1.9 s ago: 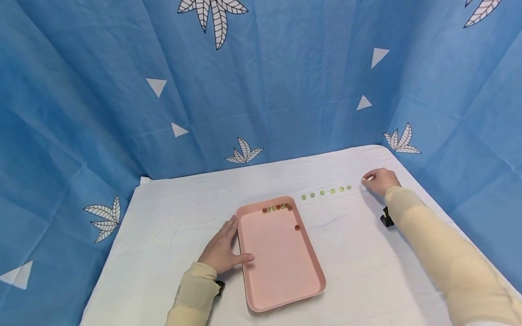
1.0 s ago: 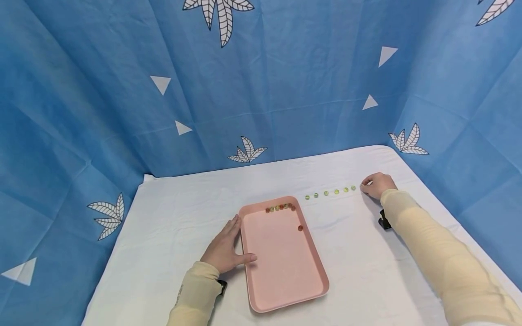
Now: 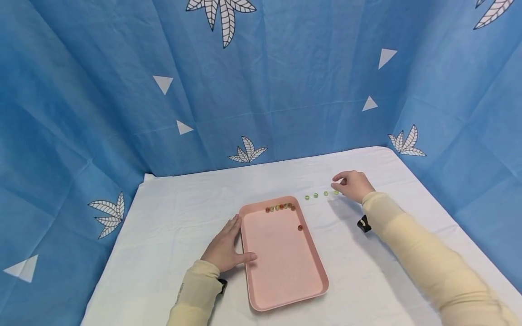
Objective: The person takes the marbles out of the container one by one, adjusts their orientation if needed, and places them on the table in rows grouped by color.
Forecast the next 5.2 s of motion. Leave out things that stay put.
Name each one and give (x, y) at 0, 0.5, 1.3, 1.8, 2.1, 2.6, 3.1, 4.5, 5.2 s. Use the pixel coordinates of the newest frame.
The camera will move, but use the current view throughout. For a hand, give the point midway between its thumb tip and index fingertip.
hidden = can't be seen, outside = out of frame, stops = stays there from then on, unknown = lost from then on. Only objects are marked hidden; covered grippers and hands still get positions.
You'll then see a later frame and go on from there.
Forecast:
blue-green glass marble: (285, 206) (285, 206) (285, 206) (286, 206) (287, 205) (288, 204) (290, 199) (366, 178) (371, 183)
right hand: (330, 184) (303, 191) (283, 204) (281, 208) (282, 209) (281, 208) (285, 201) (363, 180) (369, 183)

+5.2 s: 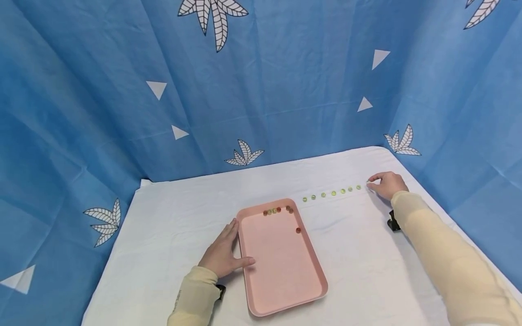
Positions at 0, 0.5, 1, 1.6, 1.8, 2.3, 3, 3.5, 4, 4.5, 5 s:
right hand: (366, 183) (366, 185) (365, 185) (364, 173) (353, 169) (312, 178) (280, 197) (271, 206) (272, 208) (269, 211) (273, 212)

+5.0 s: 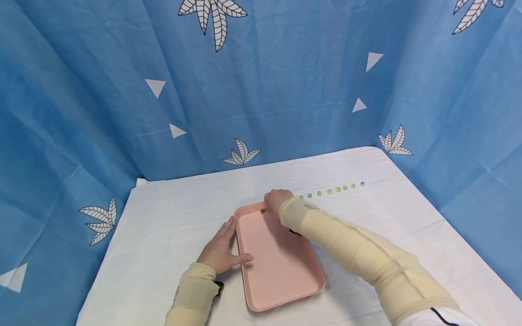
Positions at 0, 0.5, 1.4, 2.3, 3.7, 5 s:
light green glass marble: hidden hidden (315, 178) (366, 173) (370, 182) (372, 182)
right hand: (270, 210) (269, 206) (312, 180) (364, 173) (368, 181) (291, 182)

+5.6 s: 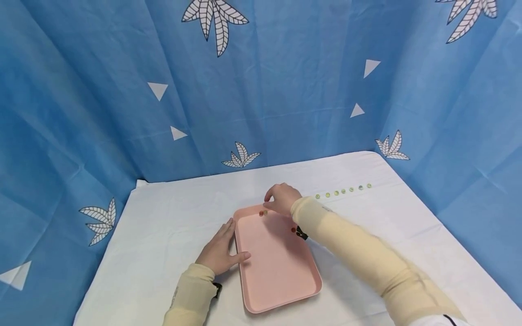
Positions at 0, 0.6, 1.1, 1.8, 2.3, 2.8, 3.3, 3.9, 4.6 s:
darker green glass marble: (265, 212) hidden hidden (265, 206) (292, 187) (295, 196) (292, 200) stops
right hand: (261, 204) (262, 214) (261, 215) (260, 208) (288, 189) (292, 197) (289, 201) (288, 203) (293, 195)

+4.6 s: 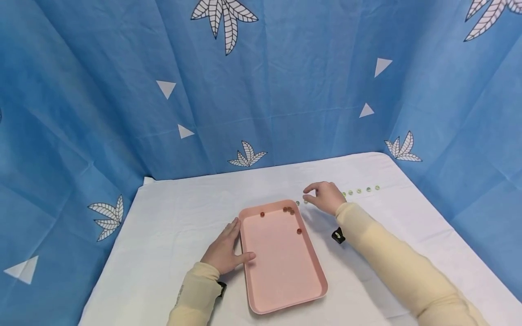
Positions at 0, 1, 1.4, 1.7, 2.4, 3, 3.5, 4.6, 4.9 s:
red-amber glass marble: (299, 231) (299, 231) (299, 230) (299, 229) (298, 227) (303, 213) (311, 207) (308, 214) (308, 215)
right hand: (301, 196) (294, 228) (293, 234) (294, 234) (293, 233) (298, 215) (307, 209) (304, 215) (304, 217)

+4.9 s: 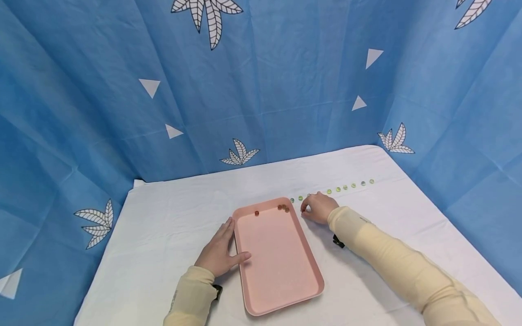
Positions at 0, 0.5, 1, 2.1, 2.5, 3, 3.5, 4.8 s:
red-amber glass marble: (256, 213) (256, 213) (256, 213) (257, 213) (257, 213) (258, 212) (261, 204) (315, 206)
right hand: (298, 214) (293, 205) (269, 205) (254, 215) (256, 213) (258, 212) (257, 205) (313, 206)

